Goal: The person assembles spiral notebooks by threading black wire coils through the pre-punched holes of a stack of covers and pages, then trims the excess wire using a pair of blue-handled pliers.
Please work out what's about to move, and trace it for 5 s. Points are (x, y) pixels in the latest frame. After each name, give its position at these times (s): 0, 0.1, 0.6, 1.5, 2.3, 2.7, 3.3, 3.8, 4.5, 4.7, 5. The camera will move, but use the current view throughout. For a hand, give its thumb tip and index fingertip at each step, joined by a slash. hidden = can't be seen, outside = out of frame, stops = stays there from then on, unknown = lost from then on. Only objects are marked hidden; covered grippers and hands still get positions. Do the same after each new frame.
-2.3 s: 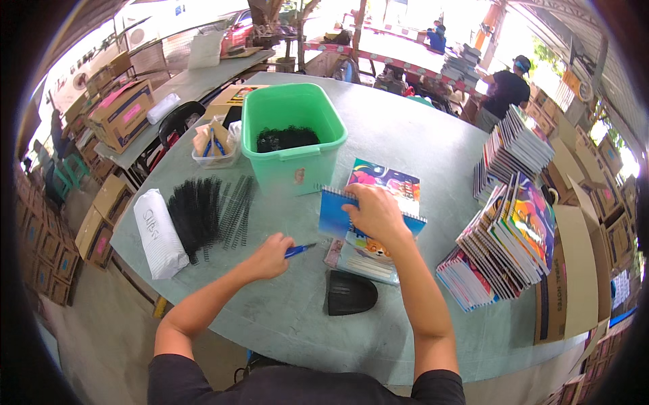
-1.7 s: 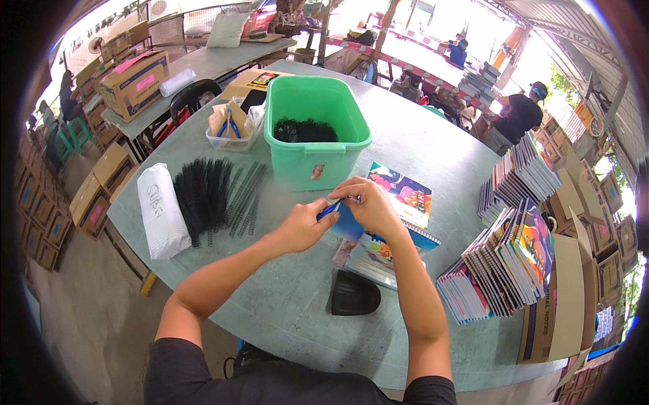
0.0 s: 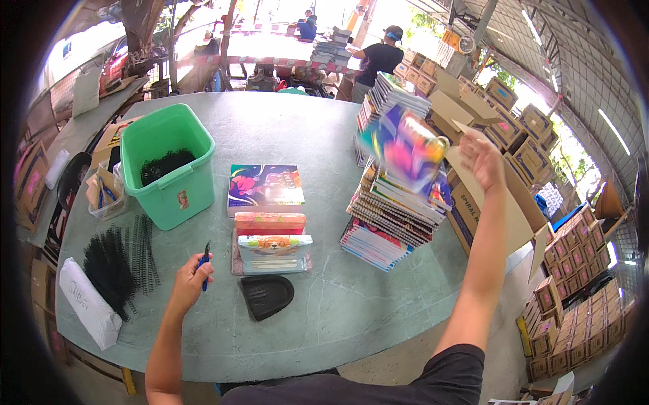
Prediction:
blue-handled pliers: (205, 265) (207, 262) (212, 256) (197, 261) (180, 261) stops
colorful notebook with blue back: (408, 147) (398, 159) (414, 169) stops
colorful notebook with blue back: (266, 186) (266, 186) (266, 186) (262, 184) (254, 178) (276, 217) (265, 225) stops
bundle of unbound blue-backed notebooks: hidden hidden hidden hidden (245, 167) (280, 201) (269, 209) (255, 205) stops
black wire coil: hidden hidden hidden hidden hidden hidden (140, 251) (139, 250) (188, 256) (209, 233) (208, 229)
left hand: (205, 264)/(208, 258) (211, 267)/(212, 260) (217, 266)/(212, 253) (215, 273)/(200, 258) (248, 197)/(240, 178) (243, 235)/(235, 220) (153, 279)/(141, 280) (144, 273)/(135, 267) (211, 238)/(207, 232) (211, 237)/(206, 232) (208, 232)/(203, 227)
right hand: (465, 133)/(459, 130) (429, 159)/(434, 150) (446, 180)/(444, 161) (247, 214)/(229, 202) (259, 163)/(254, 146) (223, 218)/(214, 198) (225, 226)/(218, 209) (238, 251)/(223, 242) (220, 236)/(226, 226) (222, 235)/(219, 225) (222, 232)/(215, 224)

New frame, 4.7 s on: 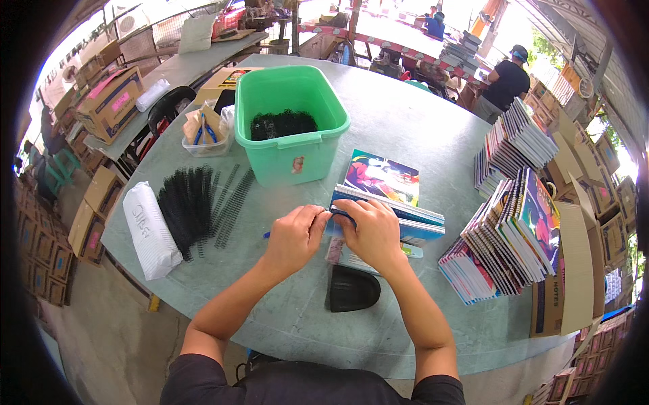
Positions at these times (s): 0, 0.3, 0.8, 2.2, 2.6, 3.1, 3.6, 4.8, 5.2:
black rubber pad: (353, 289) (353, 289) (353, 289) (309, 209) (327, 243) (336, 240) (353, 254) (395, 222) (373, 297)
colorful notebook with blue back: (387, 226) (386, 227) (383, 227) (382, 228) (373, 227) (379, 227) (384, 223) (430, 237) (392, 235)
black wire coil: (327, 212) (327, 208) (322, 214) hidden (296, 218) (307, 210) (361, 208) hidden (377, 225)
left hand: (329, 217)/(324, 210) (327, 212)/(323, 204) (317, 217)/(314, 206) (309, 226)/(326, 212) (316, 227)/(331, 215) (328, 226)/(341, 214) (349, 227)/(360, 217) (396, 230)/(408, 219) (382, 281)/(394, 273)
right hand: (340, 219)/(340, 207) (341, 215)/(337, 205) (346, 221)/(340, 210) (374, 220)/(376, 217) (373, 220)/(374, 219) (375, 224)/(374, 220) (407, 236)/(408, 229) (437, 226)/(406, 225) (410, 235)/(402, 228)

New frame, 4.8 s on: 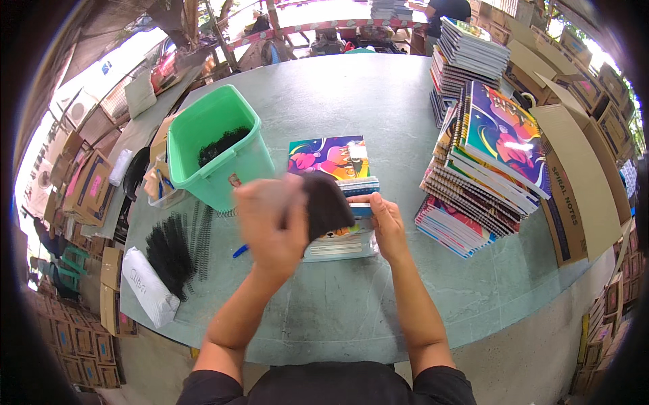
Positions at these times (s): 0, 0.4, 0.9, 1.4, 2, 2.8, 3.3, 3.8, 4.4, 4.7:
blue-handled pliers: (241, 251) (241, 251) (241, 251) (241, 251) (252, 224) (250, 243) (259, 238) (252, 255) stops
black rubber pad: (322, 206) (348, 285) (341, 283) stops
colorful notebook with blue back: (357, 210) (308, 224) (304, 219) (309, 222) (284, 216) (301, 213) (281, 217) (321, 224) (534, 111) (514, 131)
black wire coil: hidden (292, 218) (299, 211) (298, 216) (276, 203) (305, 208) (276, 202) (321, 219) (413, 155) (472, 112)
left hand: (321, 214)/(326, 199) (345, 266)/(355, 255) (365, 216)/(366, 202) (333, 258)/(332, 240) (259, 240)/(264, 232) (252, 226)/(272, 242) (269, 249)/(264, 233) (257, 261)/(247, 250) stops
right hand: (375, 191)/(345, 201) (348, 212)/(340, 206) (358, 217)/(357, 208) (360, 217)/(360, 202) (262, 203)/(244, 192) (265, 206)/(264, 196) (249, 160)/(239, 124) (359, 222)/(359, 211) (505, 146)/(498, 126) (484, 154)/(483, 138)

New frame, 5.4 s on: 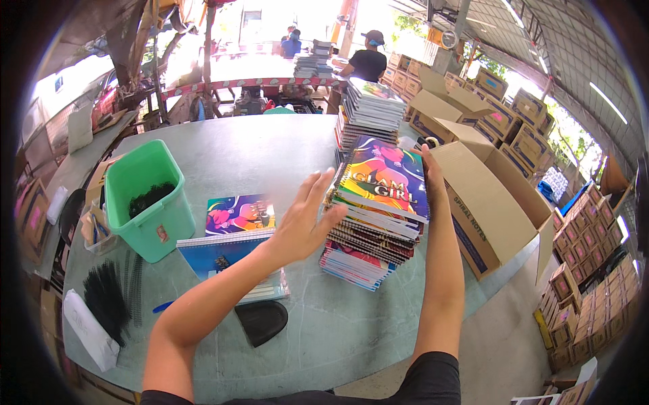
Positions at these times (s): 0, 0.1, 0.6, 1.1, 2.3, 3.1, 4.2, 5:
black rubber pad: (262, 321) (262, 321) (262, 321) (262, 321) (262, 321) (262, 321) (185, 276) (195, 301)
black wire coil: hidden hidden hidden (127, 278) (183, 265) (175, 269) (159, 255) (185, 264)
left hand: (343, 216)/(330, 178) (356, 199)/(340, 168) (219, 257)/(210, 237) (136, 300)/(131, 301) (183, 267)/(179, 266) (172, 273)/(171, 269) (189, 283)/(187, 266) (196, 283)/(192, 267)
right hand: (424, 145)/(406, 153) (418, 149)/(408, 156) (473, 165)/(469, 155) (211, 246)/(205, 230) (197, 266)/(193, 258) (188, 270)/(190, 257) (226, 250)/(235, 248) (226, 261)/(228, 256)

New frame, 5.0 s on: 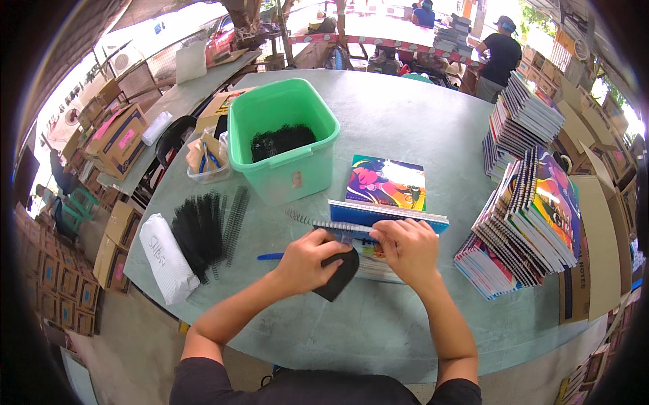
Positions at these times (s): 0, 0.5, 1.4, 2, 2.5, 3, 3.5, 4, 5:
black rubber pad: (338, 273) (339, 305) (339, 305) (342, 310) (315, 217) (342, 257) (335, 291) stops
black wire coil: (330, 224) (324, 223) (332, 220) (323, 216) (355, 221) (338, 223) (323, 213) (324, 213) (305, 217)
left hand: (334, 247)/(339, 230) (323, 234)/(320, 220) (331, 220)/(321, 220) (344, 297)/(353, 280) (322, 232)/(326, 213) (343, 255)/(348, 237) (293, 279)/(296, 252) (291, 270)/(289, 246) (336, 284)/(340, 250)
right hand: (378, 231)/(382, 226) (342, 231)/(344, 218) (349, 228)/(347, 218) (340, 222)/(345, 211) (379, 227)/(379, 223) (375, 233)/(377, 227) (343, 217)/(351, 214) (353, 214)/(353, 207) (353, 225)/(354, 210)

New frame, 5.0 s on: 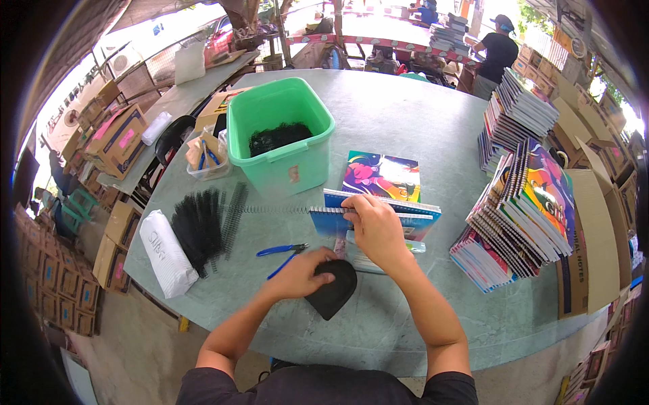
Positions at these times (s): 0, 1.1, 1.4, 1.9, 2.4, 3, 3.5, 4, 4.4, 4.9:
black rubber pad: (332, 288) (309, 203) (332, 218) (331, 211) (365, 227) (363, 293) (363, 293) (361, 300) (355, 255) (352, 277)
colorful notebook with blue back: (371, 224) (378, 217) (375, 223) (376, 227) (389, 226) (374, 225) (364, 218) (357, 216) (363, 215) (359, 220)
black wire coil: (299, 210) (347, 203) (359, 212) (365, 220) (284, 208) (335, 215) (312, 208) (313, 206) (333, 201) (333, 208)
left hand: (331, 277)/(334, 243) (313, 214)/(310, 186) (325, 219)/(329, 201) (339, 225)/(347, 209) (350, 222)/(359, 207) (359, 249)/(358, 235) (356, 217)/(350, 207) (366, 293)/(378, 279) (343, 229)/(351, 215) (343, 271)/(345, 251)
right hand: (346, 217)/(346, 202) (360, 208)/(364, 198) (389, 220)/(389, 213) (386, 226)/(384, 221) (405, 225)/(405, 220) (389, 228)/(388, 214) (369, 215)/(370, 200) (376, 211)/(370, 205) (379, 217)/(371, 206) (367, 217)/(367, 207)

